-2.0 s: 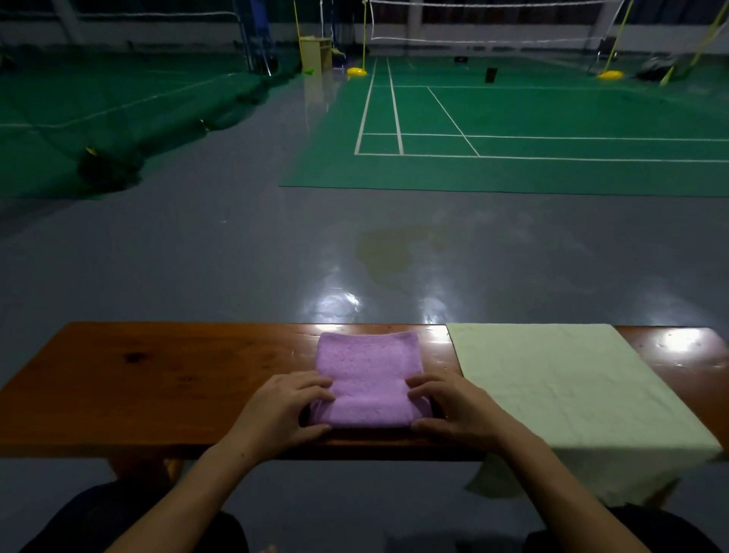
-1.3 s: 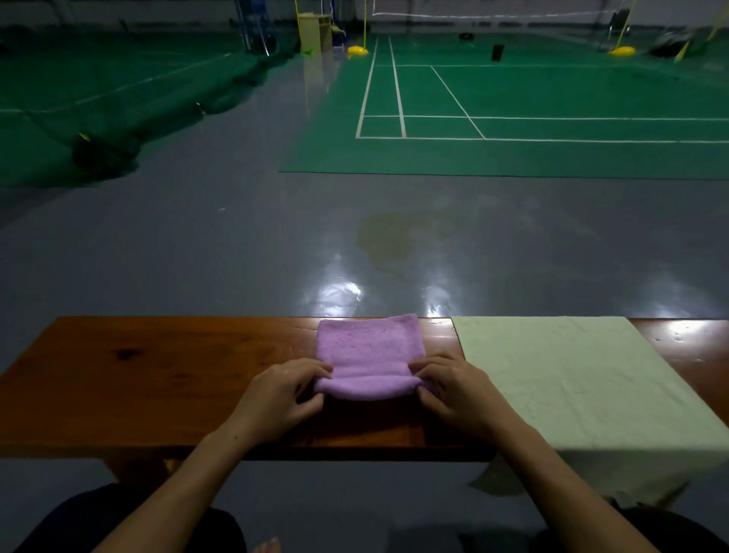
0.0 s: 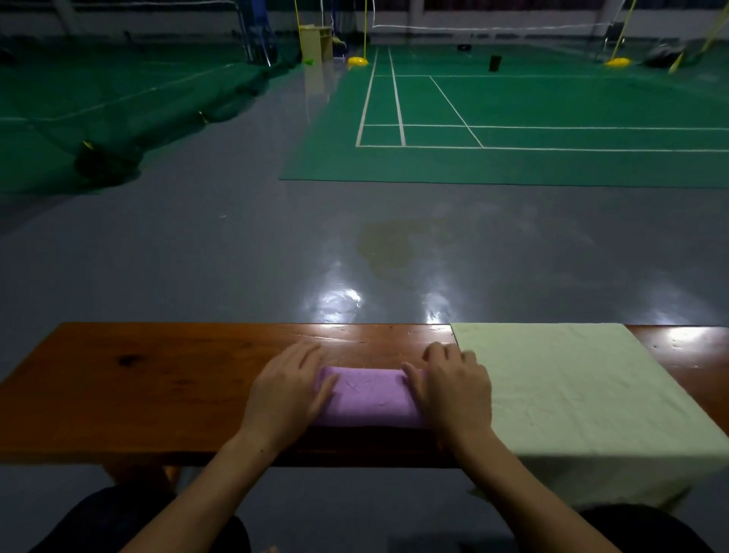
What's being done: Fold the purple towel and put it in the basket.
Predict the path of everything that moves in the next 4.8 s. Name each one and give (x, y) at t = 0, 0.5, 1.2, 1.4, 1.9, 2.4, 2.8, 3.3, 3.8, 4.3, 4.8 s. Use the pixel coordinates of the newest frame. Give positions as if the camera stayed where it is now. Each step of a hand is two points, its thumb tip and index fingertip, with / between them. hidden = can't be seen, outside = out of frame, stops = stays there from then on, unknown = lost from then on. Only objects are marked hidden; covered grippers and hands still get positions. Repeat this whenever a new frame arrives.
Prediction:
purple towel: (368, 397) (363, 396) (367, 417) (363, 419) (366, 400) (332, 368) (250, 376) (44, 536) outside outside outside
left hand: (332, 373)/(323, 355) (350, 389)/(332, 366) (345, 375)/(318, 369) (359, 384)/(334, 381) (356, 367)/(347, 351) (302, 336)/(283, 326) (167, 367)/(146, 361) outside outside outside outside
right hand: (406, 368)/(431, 369) (370, 397)/(379, 365) (383, 403)/(409, 413) (374, 403)/(401, 423) (368, 380)/(376, 363) (340, 397)/(355, 341) (252, 409)/(231, 392) outside outside outside outside

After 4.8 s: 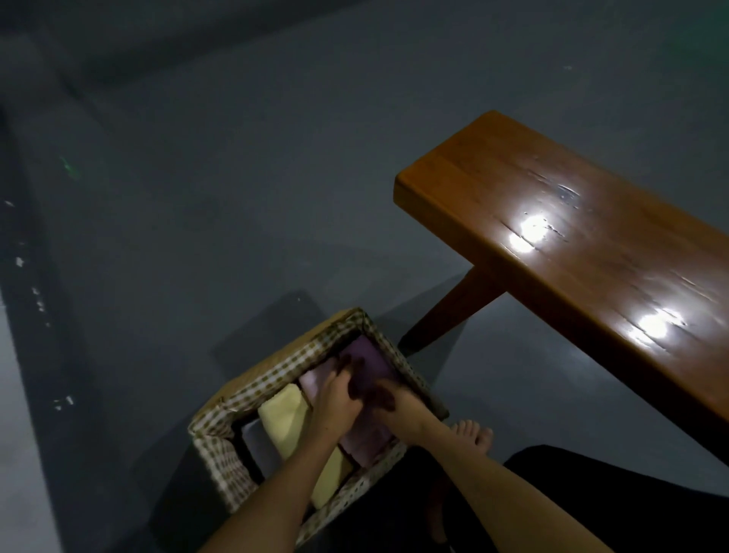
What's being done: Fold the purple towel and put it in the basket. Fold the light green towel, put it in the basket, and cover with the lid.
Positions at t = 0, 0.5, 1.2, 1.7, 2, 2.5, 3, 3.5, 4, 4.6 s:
left hand: (363, 392)/(358, 362) (367, 383)/(361, 365) outside outside outside outside outside outside outside outside
right hand: (380, 403)/(371, 389) (384, 397)/(384, 375) outside outside outside outside outside outside outside outside

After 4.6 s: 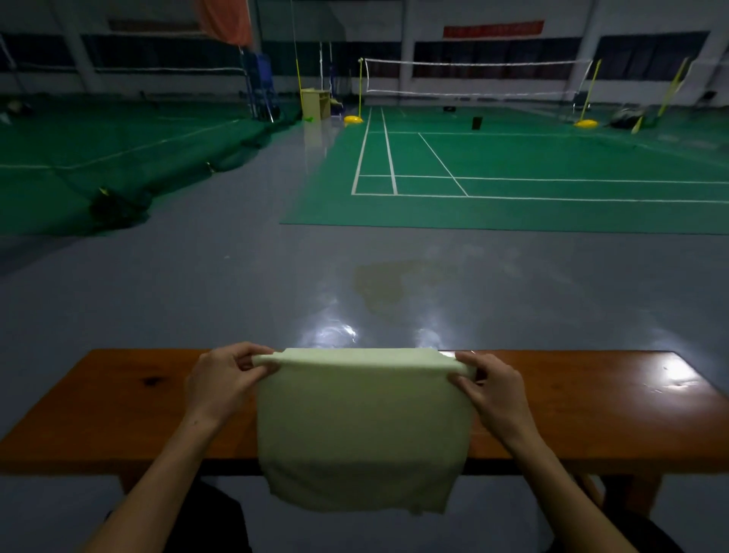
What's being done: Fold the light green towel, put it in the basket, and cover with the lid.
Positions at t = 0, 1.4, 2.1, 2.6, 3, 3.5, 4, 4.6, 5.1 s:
light green towel: (364, 424) (392, 445) (369, 409) (368, 411) (365, 411) (361, 412) (357, 406) (354, 411) (349, 412)
left hand: (276, 364)/(269, 358) (272, 326)/(272, 323) (293, 319)/(288, 322) (339, 397)/(327, 371) (331, 400)/(320, 373) (383, 382)/(382, 379) (415, 389)/(426, 372) (385, 388)/(382, 383) (369, 372)/(365, 373)
right hand: (454, 378)/(457, 356) (496, 325)/(500, 330) (442, 329)/(442, 325) (393, 404)/(403, 382) (438, 407)/(456, 396) (436, 399)/(443, 400) (413, 393)/(423, 375) (414, 423)/(408, 415) (416, 425)/(410, 420)

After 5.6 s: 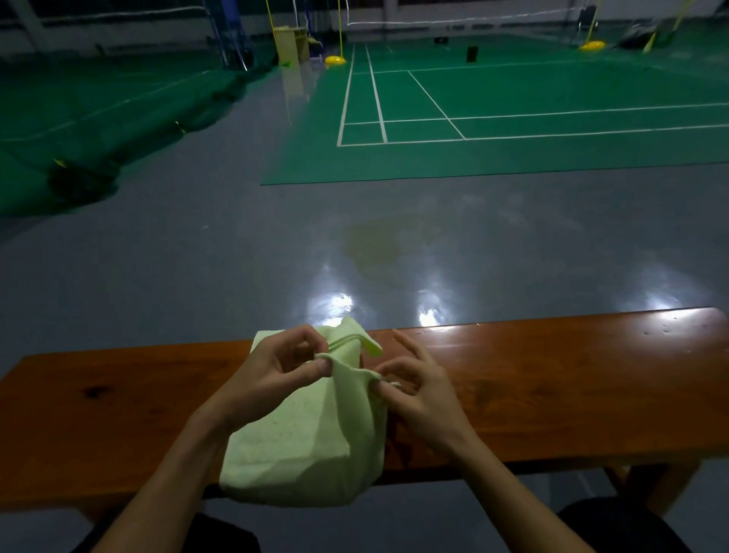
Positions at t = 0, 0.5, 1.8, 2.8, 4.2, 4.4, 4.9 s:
light green towel: (313, 416) (315, 420) (380, 379) (369, 412) (369, 412) (370, 415) (365, 403)
left hand: (331, 360)/(326, 358) (315, 374)/(299, 380) (287, 291)/(293, 283) (321, 303)/(319, 304) (316, 429)/(309, 437) (321, 440)/(311, 437) (332, 425)/(331, 395)
right hand: (375, 382)/(375, 377) (379, 370)/(375, 362) (438, 289)/(436, 288) (402, 300)/(400, 304) (423, 414)/(430, 418) (424, 424)/(427, 420) (400, 421)/(394, 387)

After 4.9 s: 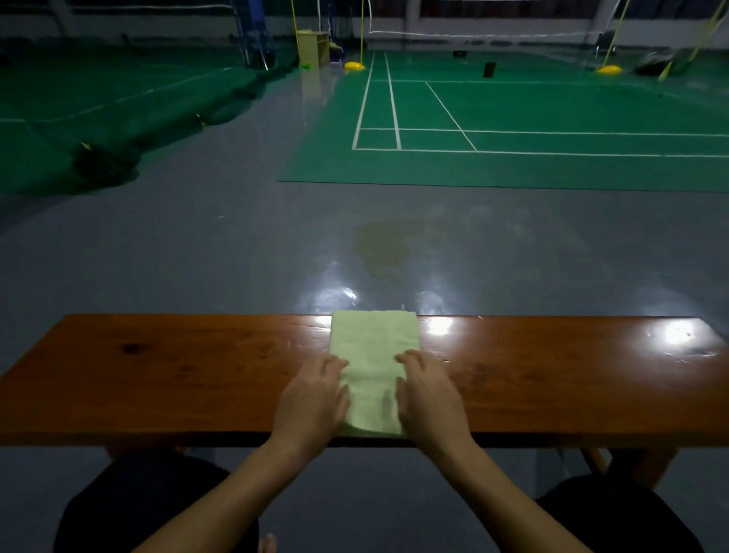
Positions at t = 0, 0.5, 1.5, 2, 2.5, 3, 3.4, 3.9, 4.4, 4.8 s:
left hand: (345, 387)/(345, 362) (357, 428)/(345, 380) (344, 415)/(340, 408) (336, 388)/(335, 387) (342, 396)/(342, 373) (341, 344)/(343, 338) (335, 328)/(337, 328) (331, 332)/(322, 335) (366, 374)/(358, 339) (354, 377)/(347, 335)
right hand: (405, 389)/(402, 360) (370, 404)/(389, 359) (400, 413)/(402, 401) (400, 395)/(405, 395) (402, 378)/(398, 377) (416, 350)/(411, 347) (407, 331)/(404, 341) (399, 331)/(407, 338) (367, 366)/(371, 335) (382, 365)/(388, 332)

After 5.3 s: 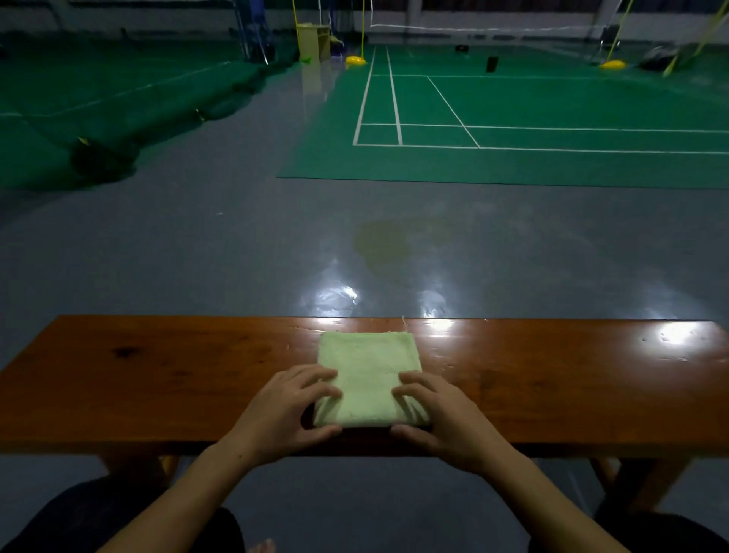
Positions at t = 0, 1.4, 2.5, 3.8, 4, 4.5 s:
light green towel: (369, 380) (367, 388) (363, 392) (353, 377) (356, 359) (305, 338)
left hand: (339, 428)/(340, 395) (327, 363)/(309, 375) (355, 394)/(343, 364) (358, 346)/(346, 340) (351, 326)/(337, 320) (276, 305)/(261, 307)
right hand: (394, 427)/(392, 389) (405, 365)/(419, 369) (365, 394)/(362, 357) (362, 366)/(379, 359) (357, 353)/(379, 326) (332, 352)/(333, 317)

